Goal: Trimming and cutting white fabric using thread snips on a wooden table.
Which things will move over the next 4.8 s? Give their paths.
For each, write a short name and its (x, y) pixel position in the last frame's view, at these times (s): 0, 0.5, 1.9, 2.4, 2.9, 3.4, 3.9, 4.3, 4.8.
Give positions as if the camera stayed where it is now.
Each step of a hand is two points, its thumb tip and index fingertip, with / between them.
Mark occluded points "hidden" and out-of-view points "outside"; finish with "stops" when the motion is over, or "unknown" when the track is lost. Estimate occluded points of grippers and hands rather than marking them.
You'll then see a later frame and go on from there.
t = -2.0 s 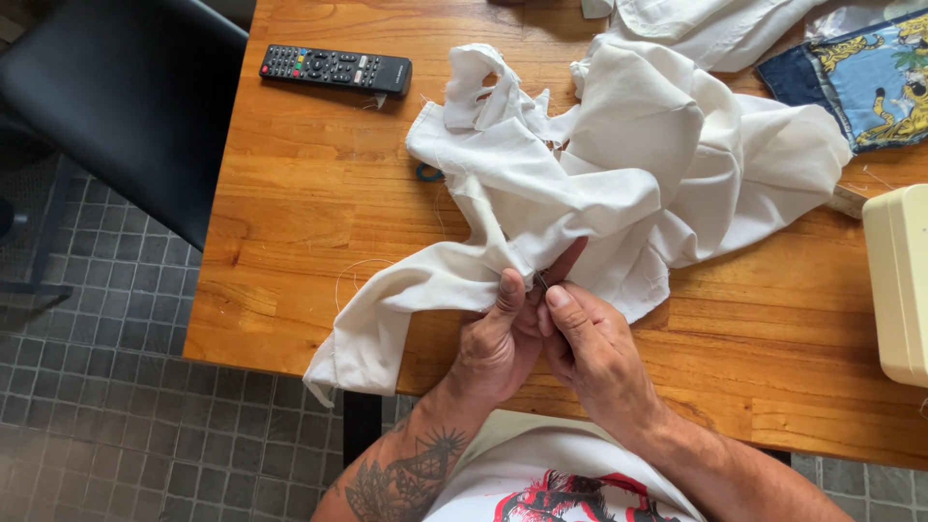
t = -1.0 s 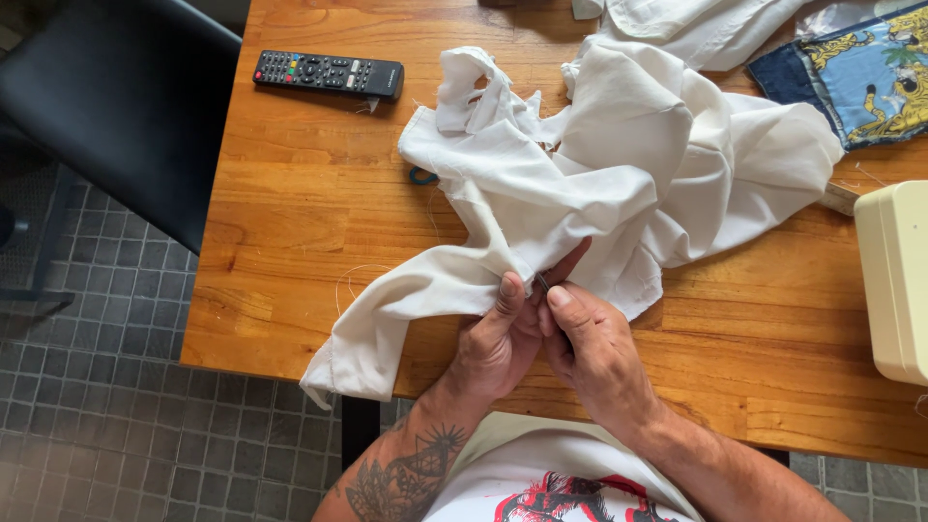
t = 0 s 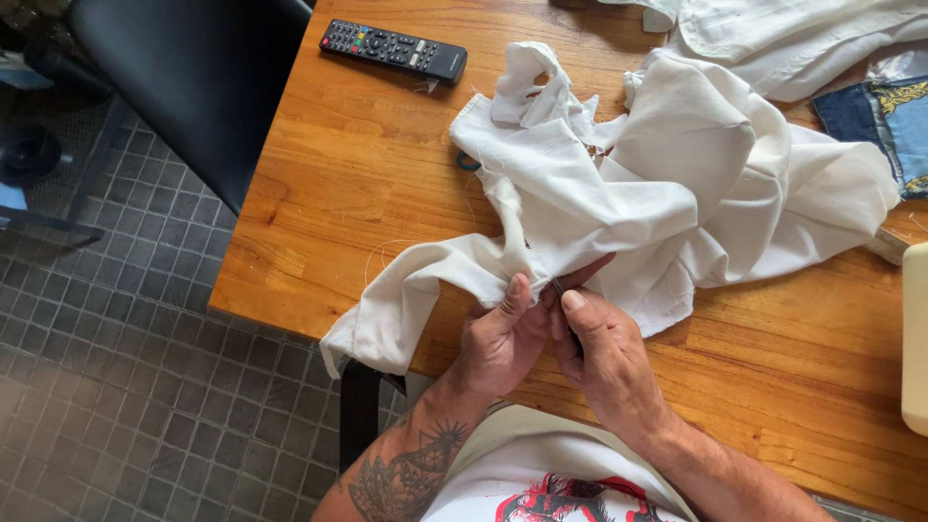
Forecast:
white fabric strip: (406, 290) (407, 290) (409, 291) (408, 291) (396, 289) (394, 297) (398, 314) (355, 359) (395, 353)
dark thread snips: (560, 294) (557, 294) (555, 298) (548, 298) (596, 341) (608, 257) (668, 250) (665, 234) (681, 242)
left hand: (523, 277)/(549, 303) (522, 273)/(561, 247) (512, 286)/(546, 312) (509, 288)/(550, 265) (489, 276)/(534, 225) (498, 259)/(518, 270) (506, 297)/(523, 326) (508, 246)/(504, 203) (578, 243)/(549, 238)
right hand: (572, 295)/(568, 340) (570, 298)/(564, 342) (567, 303)/(558, 344) (561, 302)/(555, 352) (547, 337)/(568, 340) (562, 243)/(574, 240) (645, 226)/(644, 225) (643, 219)/(645, 221) (654, 217)/(660, 219)

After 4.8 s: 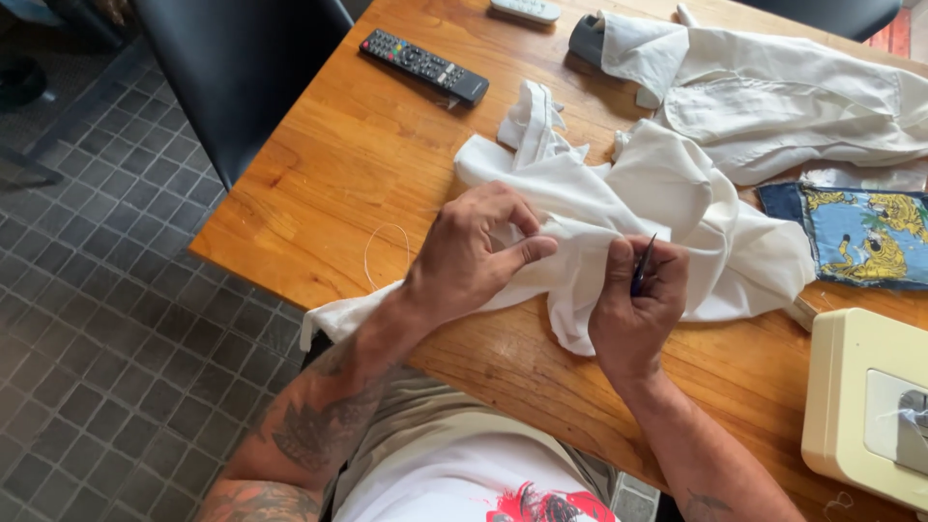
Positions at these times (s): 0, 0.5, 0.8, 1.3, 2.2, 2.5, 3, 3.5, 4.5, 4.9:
large white fabric garment: (638, 222) (639, 225) (636, 220) (632, 196) (619, 199) stops
white fabric strip: (377, 312) (466, 328) (469, 327) (470, 308) (464, 293) (465, 297) stops
dark thread snips: (642, 267) (634, 264) (638, 251) (605, 260) (557, 272) stops
left hand: (561, 244)/(536, 236) (552, 274)/(569, 225) (556, 277)/(580, 252) (558, 249)/(580, 217) (543, 253)/(562, 231) (541, 254)/(561, 230) (539, 257)/(564, 234) (540, 258)/(565, 234) (541, 262)/(568, 232) (536, 260)/(566, 225)
right hand: (624, 242)/(628, 245) (609, 238)/(614, 241) (612, 233)/(616, 234) (622, 245)/(605, 240) (566, 276)/(580, 317) (569, 280)/(584, 321) (566, 276)/(578, 323) (566, 275)/(579, 326) (569, 274)/(573, 320) (566, 277)/(575, 315)

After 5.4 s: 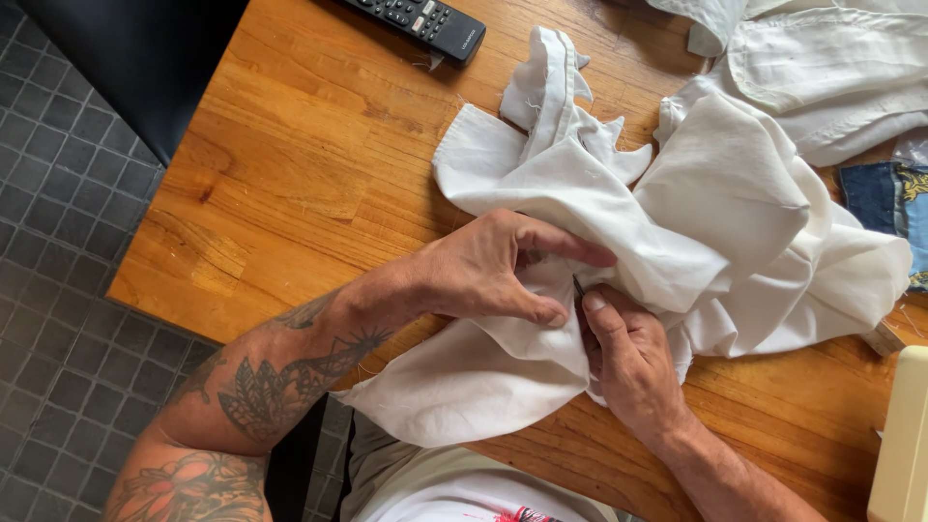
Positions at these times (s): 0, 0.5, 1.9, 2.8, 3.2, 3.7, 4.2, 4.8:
left hand: (564, 320)/(610, 263) (568, 327)/(612, 262) (561, 348)/(625, 265) (552, 333)/(620, 256) stops
right hand: (592, 299)/(597, 362) (592, 298)/(603, 354) (590, 304)/(595, 346) (590, 306)/(587, 342) (593, 300)/(587, 333) (590, 300)/(586, 332) (590, 298)/(585, 327) (593, 296)/(584, 324)

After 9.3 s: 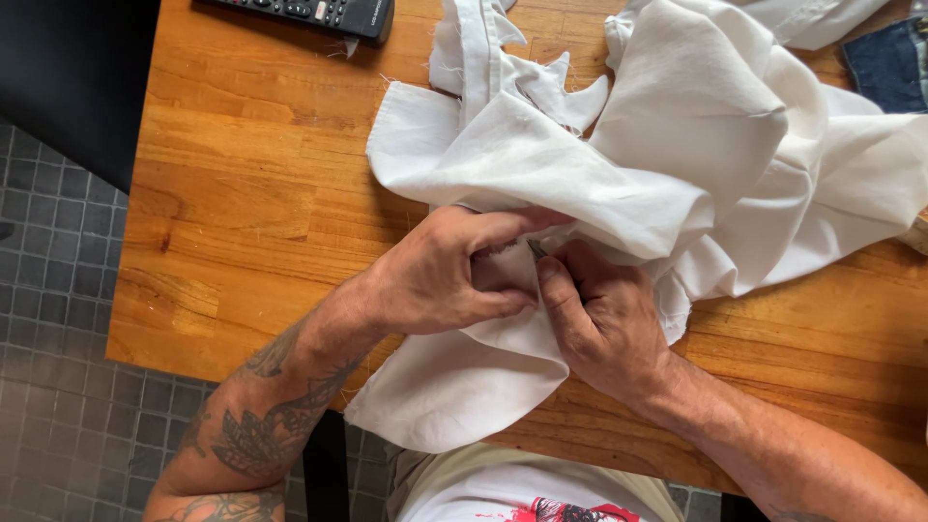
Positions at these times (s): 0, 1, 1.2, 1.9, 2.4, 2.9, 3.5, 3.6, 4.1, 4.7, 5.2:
dark thread snips: (538, 251) (536, 250) (537, 250) (549, 251) (654, 190) (664, 186) (624, 203) (621, 205) (552, 259) (539, 256) (536, 255)
left hand: (521, 303)/(564, 220) (524, 302)/(566, 215) (523, 301)/(564, 218) (534, 298)/(563, 196) (536, 326)/(557, 206) (545, 333)/(555, 240) (554, 297)/(573, 250) (553, 293)/(570, 245) (535, 285)/(554, 196) (537, 286)/(554, 208) (535, 288)/(554, 211)
right hand: (552, 267)/(546, 280) (550, 266)/(550, 286) (551, 266)/(543, 277) (562, 247)/(557, 274) (607, 195)/(624, 237) (623, 187)/(640, 229) (590, 206)/(600, 252) (594, 209)/(600, 252) (569, 262)/(552, 299) (550, 252)/(540, 287) (544, 250)/(541, 287)

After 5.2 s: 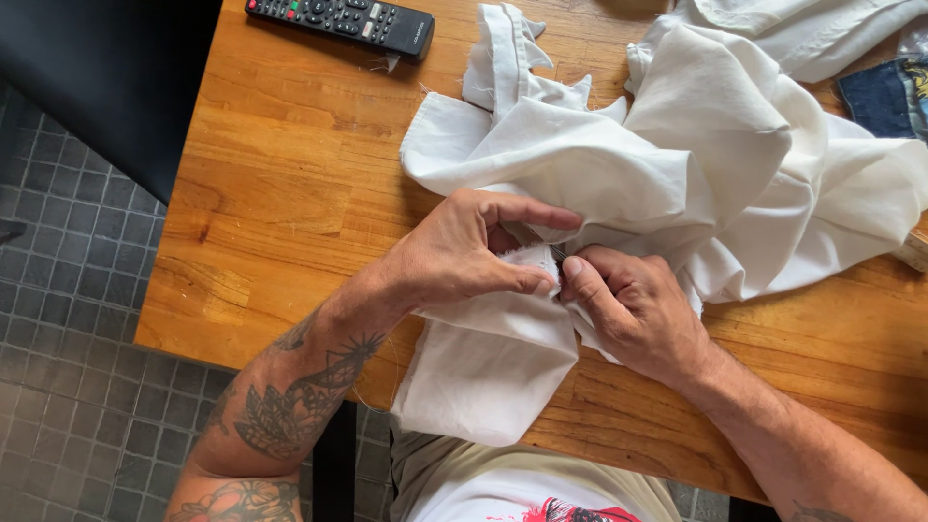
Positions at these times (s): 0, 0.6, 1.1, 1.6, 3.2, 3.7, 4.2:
large white fabric garment: (674, 167) (675, 168) (674, 164) (677, 170) (625, 186) stops
white fabric strip: (489, 354) (487, 354) (488, 353) (489, 362) hidden hidden outside
dark thread snips: (558, 257) (559, 256) (561, 257) (606, 273) hidden hidden hidden
left hand: (559, 284)/(578, 215) (557, 287)/(579, 218) (549, 295)/(578, 219) (563, 281)/(586, 147) unknown
right hand: (567, 252)/(562, 287) (570, 254)/(564, 291) (572, 255)/(566, 295) (547, 270)/(552, 250) unknown

